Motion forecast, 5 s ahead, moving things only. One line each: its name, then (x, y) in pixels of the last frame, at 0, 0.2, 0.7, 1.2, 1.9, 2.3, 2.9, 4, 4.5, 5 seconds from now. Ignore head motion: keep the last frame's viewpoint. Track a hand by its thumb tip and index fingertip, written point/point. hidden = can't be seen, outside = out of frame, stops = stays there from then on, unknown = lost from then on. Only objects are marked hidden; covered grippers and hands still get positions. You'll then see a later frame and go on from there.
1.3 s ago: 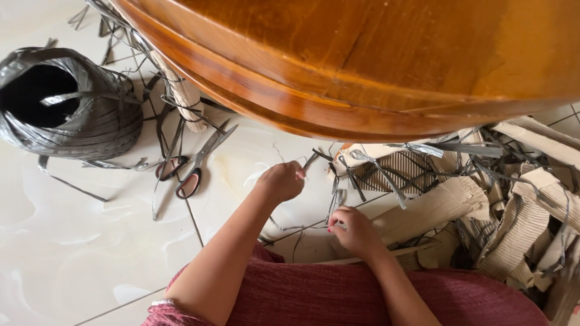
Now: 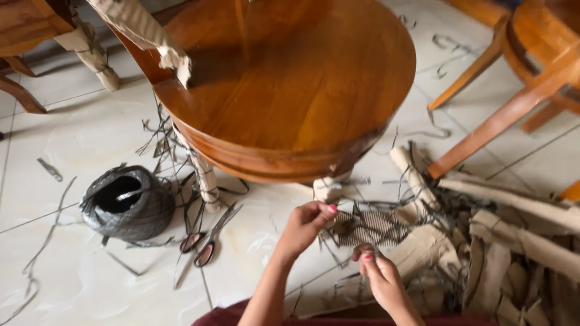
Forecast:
round wooden chair partly wrapped in cardboard: (285, 86) (285, 86) (272, 99) (287, 106) (294, 114) (293, 110) (257, 109) (296, 115) (311, 116) (312, 111)
short strand of gray plastic twine: (364, 252) (392, 209) (369, 206) (381, 195) (358, 214) (351, 214) (368, 207) (404, 199) (402, 213) (388, 212)
left hand: (334, 209)/(333, 218) (304, 206)/(307, 205) (251, 200)/(261, 200) (233, 199)/(252, 197) (205, 177)/(222, 191) (202, 173)/(216, 183) (308, 248)/(309, 259) (310, 233)/(264, 194) (291, 222)/(249, 184) (278, 208)/(273, 207)
right hand: (368, 254)/(355, 263) (395, 205)/(384, 226) (378, 165)/(379, 168) (384, 182)/(368, 187) (341, 210)/(330, 218) (333, 209)/(327, 225) (358, 202)/(351, 208) (388, 196)/(398, 214) (383, 205)/(386, 226) (368, 207)/(374, 221)

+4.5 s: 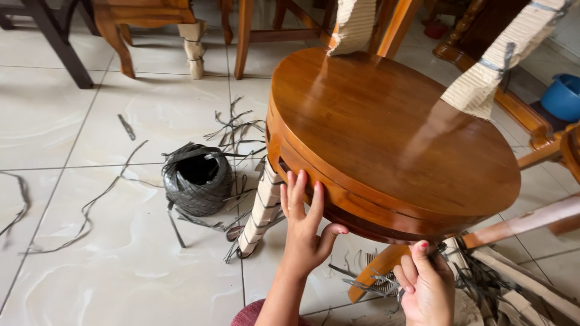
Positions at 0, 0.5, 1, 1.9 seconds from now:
round wooden chair partly wrapped in cardboard: (390, 145) (388, 142) (389, 142) (377, 148)
short strand of gray plastic twine: (437, 251) (423, 247) (426, 246) (395, 257)
left hand: (345, 227)/(320, 184) (330, 214)/(329, 210) (333, 204)/(331, 199) (303, 213)/(296, 208)
right hand: (420, 239)/(418, 259) (405, 238)/(407, 253) (412, 230)/(413, 248) (374, 245)/(373, 253)

